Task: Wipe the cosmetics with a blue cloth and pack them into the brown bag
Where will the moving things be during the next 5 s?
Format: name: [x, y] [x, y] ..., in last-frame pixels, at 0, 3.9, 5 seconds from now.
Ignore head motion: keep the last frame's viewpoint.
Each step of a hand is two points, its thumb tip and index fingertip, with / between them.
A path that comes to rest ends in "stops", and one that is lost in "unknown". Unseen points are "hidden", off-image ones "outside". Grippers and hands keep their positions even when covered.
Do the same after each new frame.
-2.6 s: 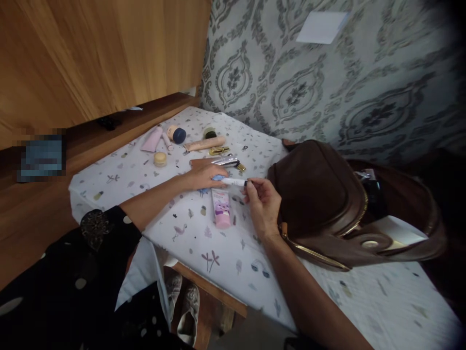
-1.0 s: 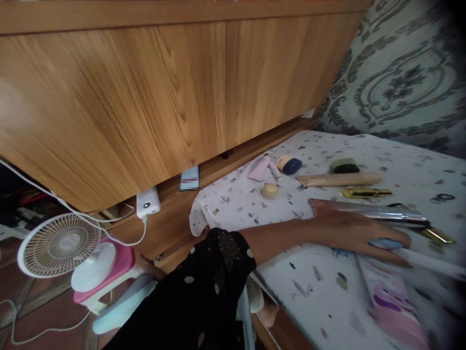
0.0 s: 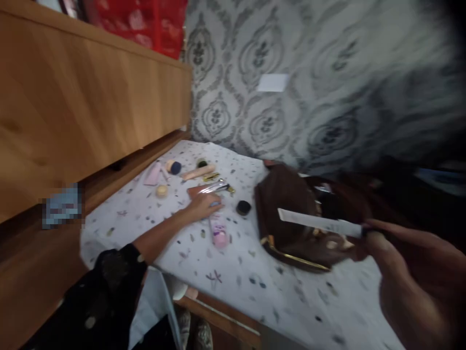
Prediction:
blue cloth: [214, 204] [292, 241] [292, 243]
slim white tube with black cap: hidden [356, 221] [342, 212]
left hand: [224, 206]/[220, 208] [317, 266]/[336, 268] [318, 268]/[338, 269]

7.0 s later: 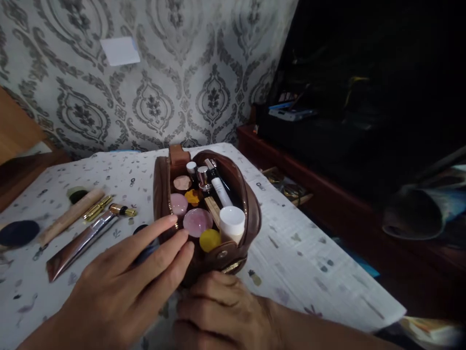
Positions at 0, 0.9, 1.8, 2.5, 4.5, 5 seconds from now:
blue cloth: [147, 252] [151, 288] hidden hidden hidden hidden
pink and purple cartoon tube: [94, 302] [94, 302] [94, 302] [88, 344] hidden hidden
left hand: [161, 274]/[193, 249] [161, 289]/[184, 264] [86, 229]/[89, 238] [114, 242]/[122, 241] unknown
right hand: [186, 348]/[178, 338] [195, 316]/[175, 314] [114, 293]/[97, 303] outside unknown

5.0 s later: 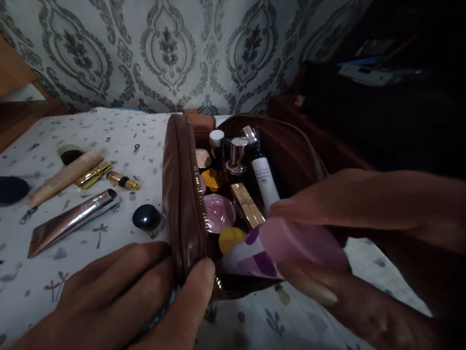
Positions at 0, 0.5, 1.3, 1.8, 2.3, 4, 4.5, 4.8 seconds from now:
blue cloth: hidden hidden [147, 308] [99, 286] [139, 231] [22, 195] [15, 340] [92, 298]
pink and purple cartoon tube: hidden [235, 263] [233, 254] [225, 250] stops
green jar with dark lid: [71, 155] [71, 155] [71, 155] [71, 155] [71, 155] [39, 151] [101, 275] [101, 277]
brown leather cosmetic bag: hidden [243, 200] [241, 204] [245, 223] stops

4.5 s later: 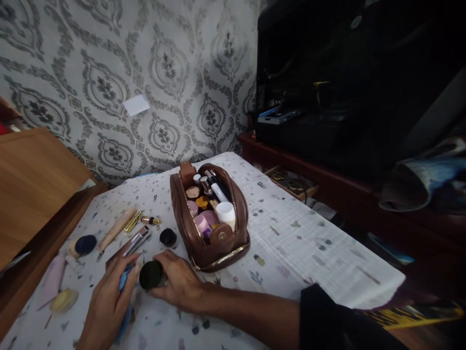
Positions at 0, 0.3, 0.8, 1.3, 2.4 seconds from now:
blue cloth: [125, 292] [154, 266] [139, 287] [139, 294] [152, 304]
green jar with dark lid: [151, 274] [153, 272] [155, 269] [153, 273] [152, 264]
left hand: [141, 269]/[143, 260] [165, 258]/[167, 250] [137, 243]/[152, 244] [138, 241]/[152, 245] [146, 237]/[155, 238]
right hand: [145, 298]/[147, 267] [147, 298]/[141, 266] [140, 298]/[142, 265] [149, 287]/[142, 261] [142, 281]/[134, 256]

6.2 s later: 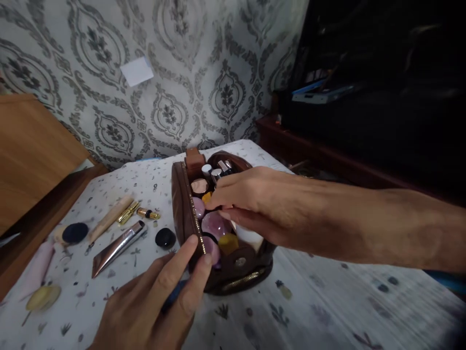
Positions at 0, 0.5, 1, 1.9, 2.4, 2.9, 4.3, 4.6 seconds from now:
blue cloth: [172, 299] [140, 270] [159, 252] [150, 265] [150, 267] [153, 263] [141, 286] [139, 285]
small jar with black lid: [165, 238] [165, 238] [166, 240] [162, 252] [158, 256] [158, 256] [155, 253] [151, 257]
brown leather cosmetic bag: [222, 226] [224, 205] stops
left hand: [179, 287]/[210, 261] [143, 260]/[152, 247] [164, 248]/[167, 229] [149, 238]/[152, 246] [145, 246]/[154, 240] [146, 239]/[157, 231] [140, 253]/[155, 242] [136, 248]/[152, 243]
right hand: [220, 221]/[226, 247] outside [152, 289]/[145, 297] [147, 267]/[156, 243] unknown

